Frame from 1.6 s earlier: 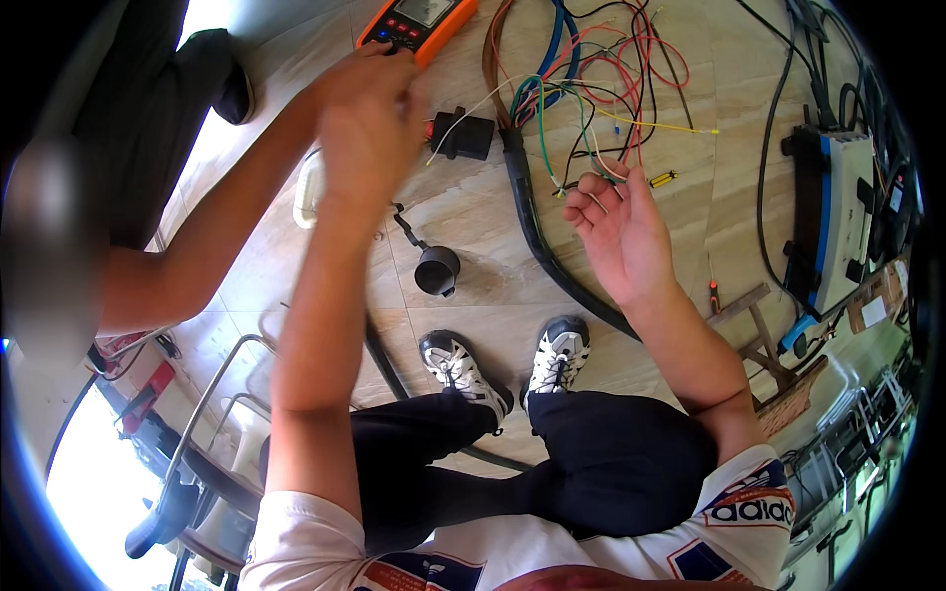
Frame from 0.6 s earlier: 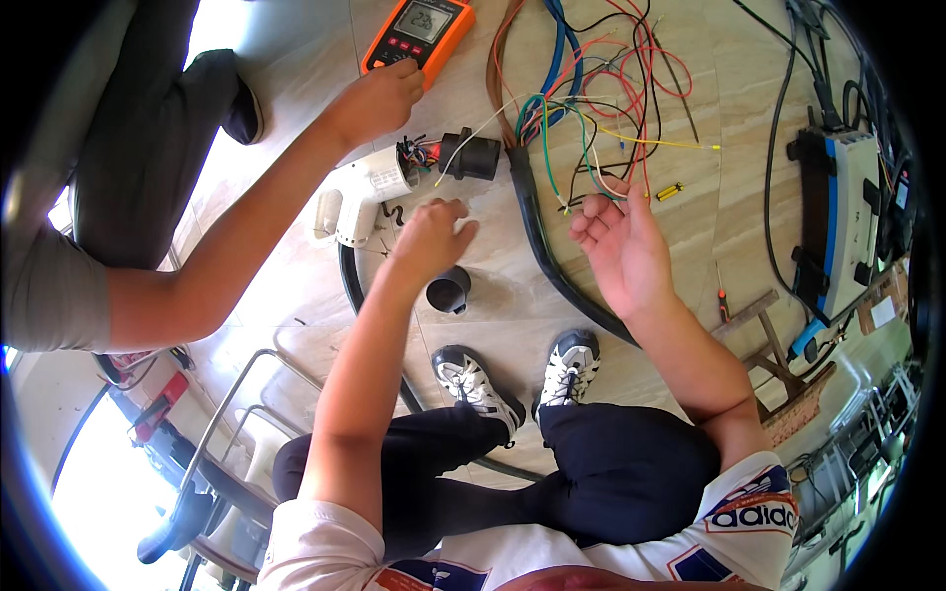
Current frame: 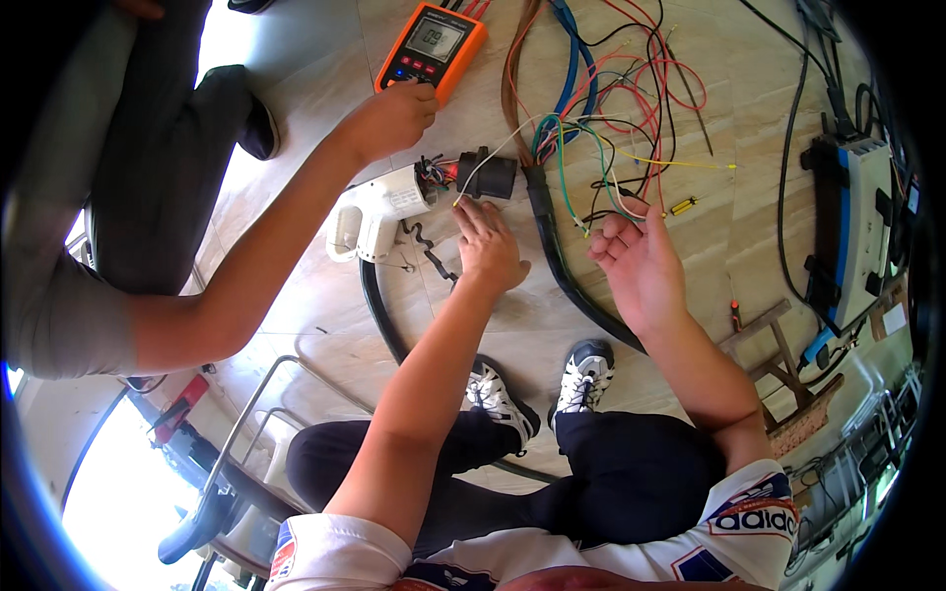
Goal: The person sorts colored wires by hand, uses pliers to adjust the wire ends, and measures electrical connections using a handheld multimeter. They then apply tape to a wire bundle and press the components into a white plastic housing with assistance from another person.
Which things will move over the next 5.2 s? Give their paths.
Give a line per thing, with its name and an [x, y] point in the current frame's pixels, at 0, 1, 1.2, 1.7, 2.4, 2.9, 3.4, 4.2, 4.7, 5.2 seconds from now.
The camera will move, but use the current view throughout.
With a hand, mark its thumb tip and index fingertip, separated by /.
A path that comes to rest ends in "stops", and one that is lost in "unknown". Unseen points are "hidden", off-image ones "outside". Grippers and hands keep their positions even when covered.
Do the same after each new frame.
left hand: [524, 264]/[482, 203] [510, 263]/[482, 206] [511, 264]/[482, 206] [509, 265]/[483, 205] [433, 105]/[415, 112] [436, 87]/[426, 100] [414, 125]/[400, 105] [489, 194]/[484, 178] [523, 268]/[503, 232] [530, 280]/[501, 233]

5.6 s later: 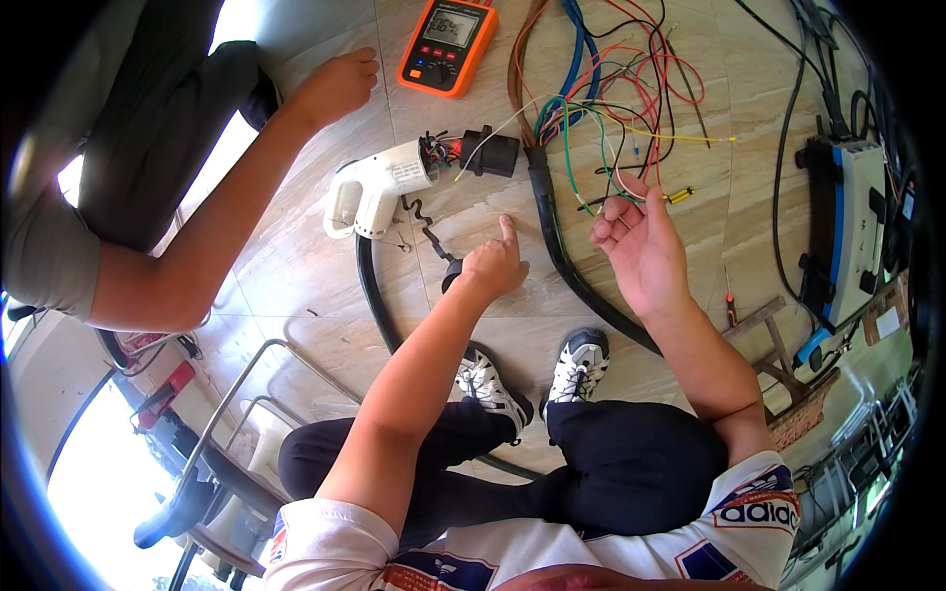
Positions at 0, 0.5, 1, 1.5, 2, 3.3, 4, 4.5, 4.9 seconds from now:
bundle of thin colored wires: [616, 177] [621, 170] [614, 154] [609, 153] [615, 162] [617, 159] [613, 125] [520, 83] [575, 79]
red and black test lead clips: [631, 185] [659, 190] [657, 189] [653, 187] [657, 186] [666, 192] [656, 170] [688, 194] [719, 185]
left hand: [523, 267]/[498, 218] [545, 250]/[529, 230] [604, 191]/[623, 168] [618, 189]/[626, 177] [631, 187]/[629, 191] [605, 159]/[612, 169] [605, 130]/[613, 136] [510, 82]/[509, 76] [570, 57]/[573, 40]
right hand: [661, 191]/[617, 179] [660, 182]/[620, 174] [643, 176]/[597, 170] [638, 174]/[594, 175] [646, 181]/[599, 194] [638, 184]/[643, 192] [632, 190]/[650, 158] [669, 199]/[673, 189] [702, 188]/[709, 181]

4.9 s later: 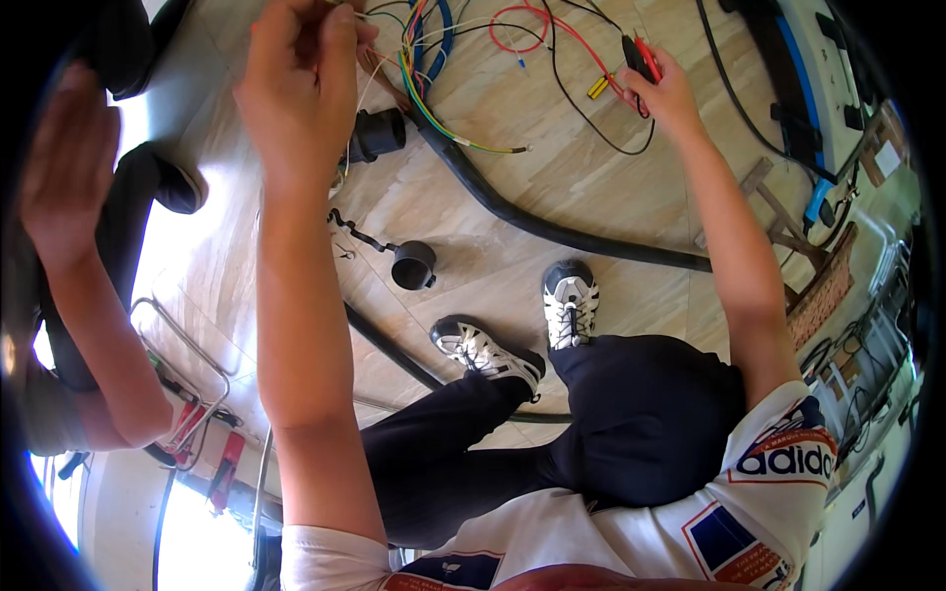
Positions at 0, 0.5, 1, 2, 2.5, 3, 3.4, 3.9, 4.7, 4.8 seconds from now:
bundle of thin colored wires: [364, 33] [413, 69] outside [409, 85] [522, 90] [438, 109] [411, 99] [381, 110] [381, 98] [382, 100]
red and black test lead clips: [641, 59] [672, 29] [662, 26] stops
left hand: [342, 16]/outside [390, 59]/[401, 35] [411, 13]/[405, 1] [409, 123]/[408, 115] [526, 103]/[524, 85] [384, 261]/[374, 230] [344, 274]/[335, 257] [374, 251]/[369, 256] [281, 219]/[269, 221] [289, 218]/[272, 218]
right hand: [622, 70]/[630, 59] [656, 36]/[671, 24] [655, 36]/[688, 20] [654, 42]/[685, 24] [546, 107]/[540, 68] [470, 93]/[516, 132] [438, 89]/[457, 124] [399, 107]/[411, 142] [410, 64]/[403, 105] [410, 64]/[402, 104]

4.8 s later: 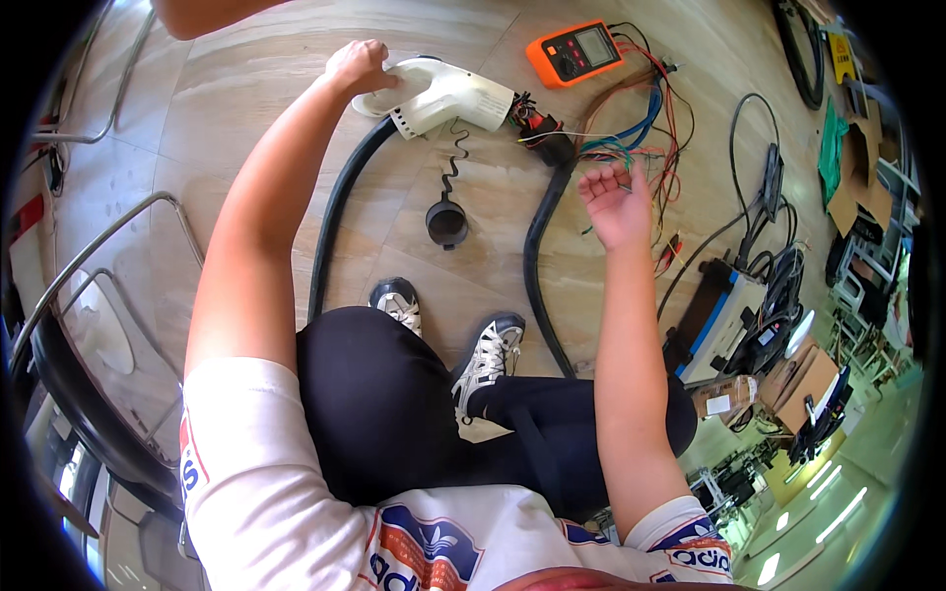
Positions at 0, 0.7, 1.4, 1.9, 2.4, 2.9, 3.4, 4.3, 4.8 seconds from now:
white charging gun housing: [442, 93] [477, 105] [515, 135] [479, 113] [478, 109] [470, 104] [448, 92] stops
bundle of thin colored wires: [622, 158] [635, 176] stops
black tethered dust cap: [446, 223] [446, 223] [497, 227] [494, 225] [495, 227] [493, 226] [483, 216] stops
left hand: [398, 80]/[379, 61] [448, 105]/[417, 111] [481, 156]/[440, 141] [438, 66]/[409, 120] [448, 66]/[422, 106] [427, 56]/[404, 97] [397, 60]/[371, 88] [319, 120]/[312, 118] [335, 144]/[326, 142]
right hand: [638, 162]/[616, 168] [572, 156]/[545, 168] [569, 150]/[545, 159] [608, 181]/[593, 186] [604, 183]/[589, 187] [613, 188]/[599, 192] [637, 209]/[625, 209] [642, 230]/[636, 228] [643, 229]/[622, 229]

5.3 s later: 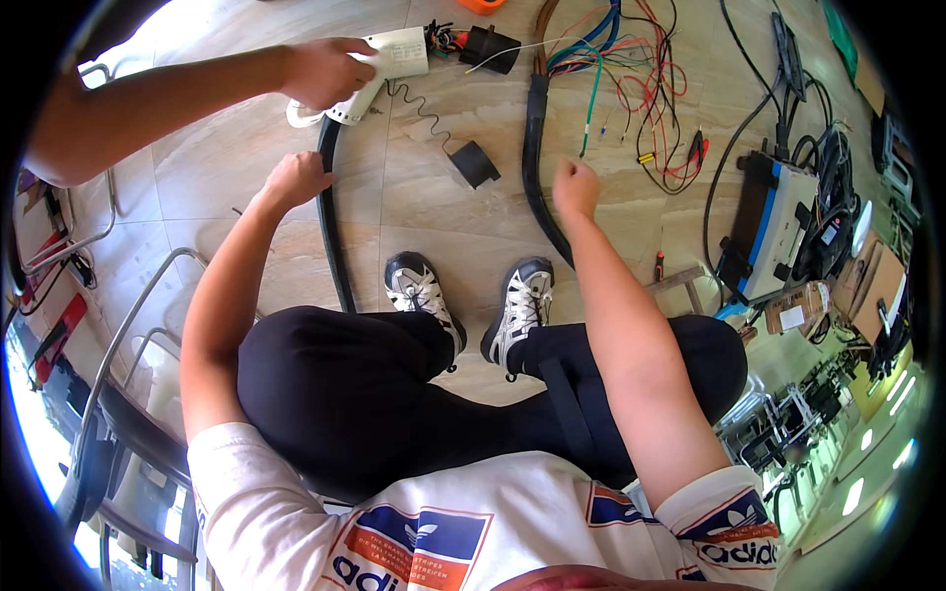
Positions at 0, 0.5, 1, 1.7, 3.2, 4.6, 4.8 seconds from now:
black tethered dust cap: [473, 164] [474, 166] [473, 167] [475, 167] [459, 169] [445, 177] [448, 178]
left hand: [330, 179]/[317, 172] [333, 191]/[311, 185] [305, 108]/[297, 121] [317, 107]/[305, 101] [305, 119]/[312, 139] [318, 142]/[306, 157] [308, 139]/[307, 152]
right hand: [560, 156]/[563, 170] [466, 198]/[495, 167] [475, 201]/[495, 163] [482, 200]/[495, 164] [462, 204]/[485, 169] [465, 200]/[473, 182] [465, 201]/[475, 181]

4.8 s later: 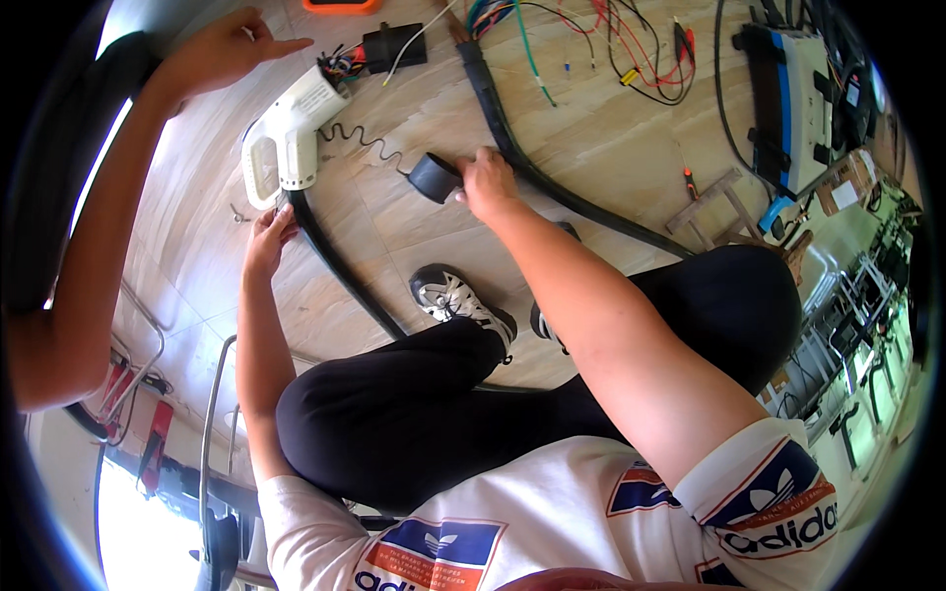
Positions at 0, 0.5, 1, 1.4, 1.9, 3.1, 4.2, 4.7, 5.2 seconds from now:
white charging gun housing: [291, 126] [291, 126] [291, 126] [294, 119] [293, 132] [405, 185] [527, 171] [530, 176] [515, 177]
black tethered dust cap: [435, 177] [435, 176] [430, 174] [437, 171] [441, 172] hidden [439, 211] hidden hidden
small metal keys on a ring: [238, 216] hidden hidden hidden hidden [356, 315] [448, 252] [444, 216] [505, 222]
left hand: [285, 206]/[292, 215] [244, 194]/[255, 194] [245, 199]/[256, 200] [270, 168]/[260, 165] [276, 182]/[273, 181] [356, 294]/[361, 287] [444, 267]/[455, 245] [458, 217]/[451, 217] [500, 230]/[500, 228]
right hand: [461, 193]/[462, 169] [461, 193]/[466, 172] [462, 180]/[464, 171] [478, 181]/[468, 167] [482, 173]/[472, 164] [386, 225]/[411, 222] [553, 255]/[558, 238] [544, 256]/[549, 238] [538, 257]/[497, 243]

